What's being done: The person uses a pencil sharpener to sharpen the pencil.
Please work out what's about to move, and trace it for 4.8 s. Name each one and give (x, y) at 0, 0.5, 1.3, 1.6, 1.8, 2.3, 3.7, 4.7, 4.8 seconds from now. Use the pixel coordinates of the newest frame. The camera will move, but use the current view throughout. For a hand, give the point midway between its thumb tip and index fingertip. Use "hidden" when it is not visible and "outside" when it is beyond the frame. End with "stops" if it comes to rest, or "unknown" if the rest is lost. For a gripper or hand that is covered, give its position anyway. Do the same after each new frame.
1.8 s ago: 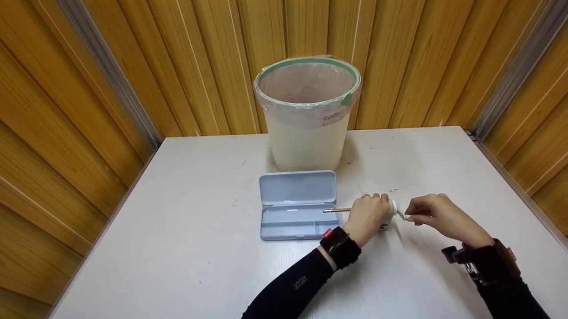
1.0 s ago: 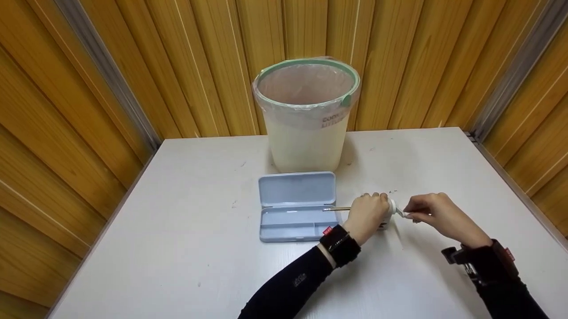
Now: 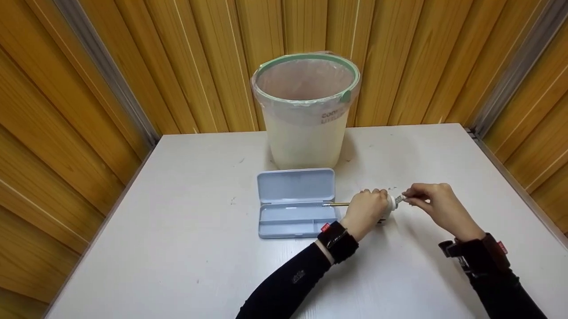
right hand: (410, 203) (407, 195) (405, 189) (404, 189) (403, 188) (402, 188) (400, 188) (395, 198) (395, 201)

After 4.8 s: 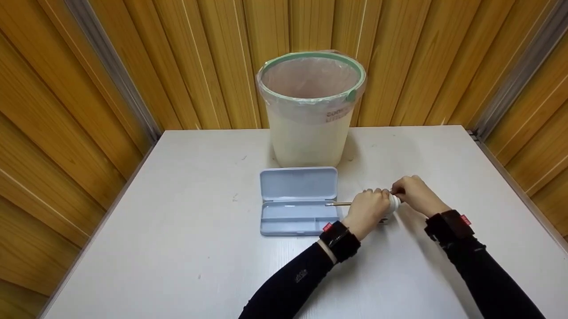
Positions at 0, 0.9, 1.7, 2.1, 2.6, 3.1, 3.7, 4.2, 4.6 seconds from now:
right hand: (397, 201) (401, 219) (404, 229) (407, 227) (411, 223) (410, 221) (411, 211) (409, 193) (407, 191)

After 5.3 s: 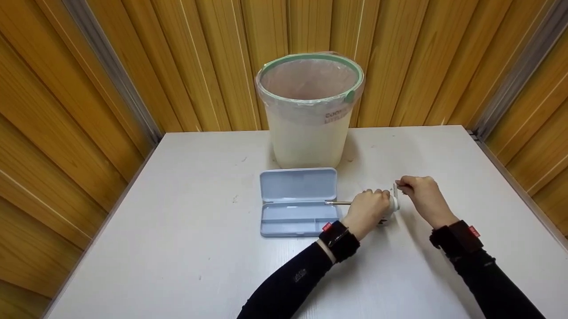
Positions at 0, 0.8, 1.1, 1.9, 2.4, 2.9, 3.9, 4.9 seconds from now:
right hand: (403, 190) (401, 191) (400, 191) (401, 190) (398, 197) (399, 209) (402, 229) (410, 222)

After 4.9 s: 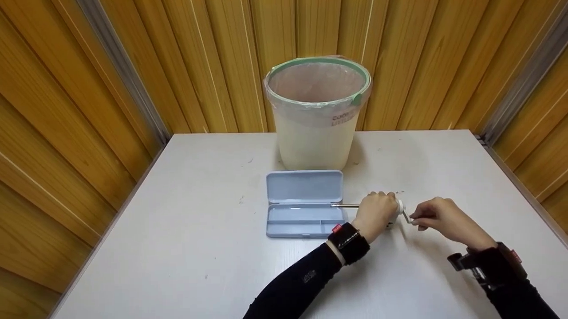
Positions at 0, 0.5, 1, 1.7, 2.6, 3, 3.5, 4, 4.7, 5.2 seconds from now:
right hand: (416, 226) (416, 221) (418, 213) (413, 194) (407, 192) (405, 193) (404, 206) (405, 217) (407, 228) (413, 231)

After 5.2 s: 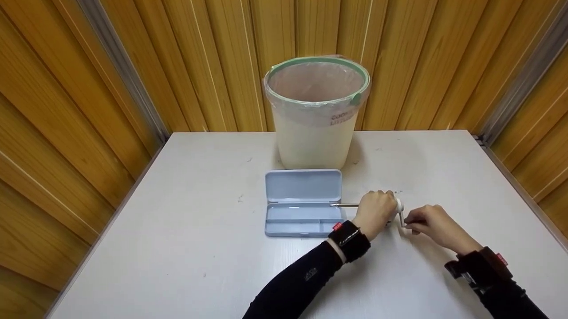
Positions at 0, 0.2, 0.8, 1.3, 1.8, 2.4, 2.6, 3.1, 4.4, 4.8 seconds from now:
right hand: (411, 230) (413, 228) (416, 212) (413, 196) (407, 192) (403, 199) (402, 208) (407, 216) (411, 230) (414, 224)

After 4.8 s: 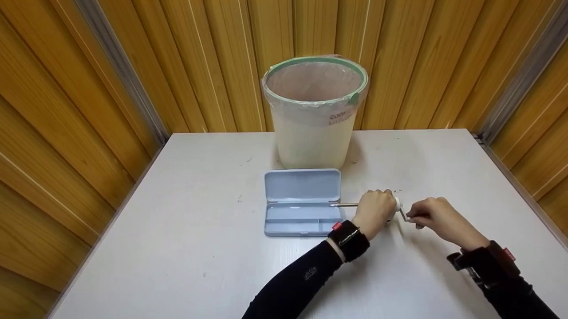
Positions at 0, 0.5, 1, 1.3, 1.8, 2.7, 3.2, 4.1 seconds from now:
right hand: (412, 223) (414, 222) (413, 221) (417, 211) (416, 202) (413, 202) (412, 194) (404, 189)

